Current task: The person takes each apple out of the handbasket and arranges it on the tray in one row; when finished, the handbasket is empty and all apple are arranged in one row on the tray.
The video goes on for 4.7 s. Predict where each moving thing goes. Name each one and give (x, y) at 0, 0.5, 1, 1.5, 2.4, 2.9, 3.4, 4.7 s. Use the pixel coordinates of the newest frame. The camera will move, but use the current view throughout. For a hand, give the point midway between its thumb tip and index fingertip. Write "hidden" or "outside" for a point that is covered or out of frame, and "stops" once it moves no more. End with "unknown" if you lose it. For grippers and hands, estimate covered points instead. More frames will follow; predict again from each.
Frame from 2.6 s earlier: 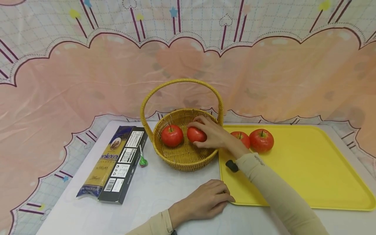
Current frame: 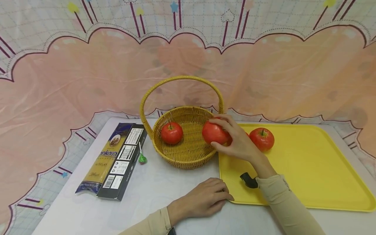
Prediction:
red apple: (215, 133) (222, 133) (229, 131) (238, 129) (253, 128) (262, 126) (270, 127) (282, 129)
right hand: (207, 134) (214, 134) (220, 131) (229, 130) (242, 126) (251, 124) (258, 125) (271, 125)

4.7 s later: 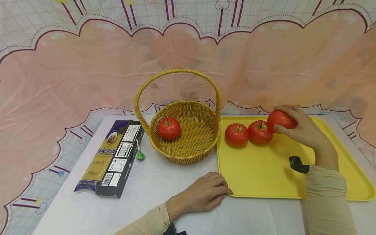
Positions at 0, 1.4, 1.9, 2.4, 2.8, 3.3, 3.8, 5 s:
red apple: (281, 121) (284, 129) stops
right hand: (269, 118) (271, 126) (270, 128) (270, 128) (270, 127) (270, 120) (260, 117) (220, 128)

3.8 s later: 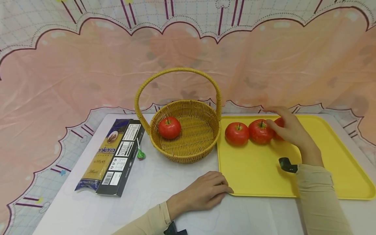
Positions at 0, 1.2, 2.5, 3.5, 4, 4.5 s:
right hand: (261, 116) (221, 127) (188, 133) (170, 132) stops

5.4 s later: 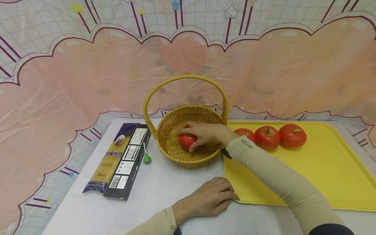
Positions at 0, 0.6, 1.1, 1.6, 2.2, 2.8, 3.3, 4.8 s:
red apple: (189, 139) (195, 139) (198, 138) (202, 135) (207, 133) (215, 130) (223, 132) (251, 128)
right hand: (179, 143) (186, 141) (189, 140) (192, 136) (197, 134) (206, 130) (214, 132) (244, 126)

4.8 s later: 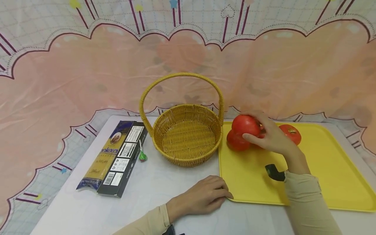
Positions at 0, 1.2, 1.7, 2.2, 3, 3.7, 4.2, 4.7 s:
red apple: (246, 127) (271, 119) (278, 119) (289, 119) (305, 123) (313, 128) (313, 131) (311, 135)
right hand: (239, 125) (264, 117) (270, 116) (280, 117) (295, 121) (301, 125) (300, 130) (298, 134)

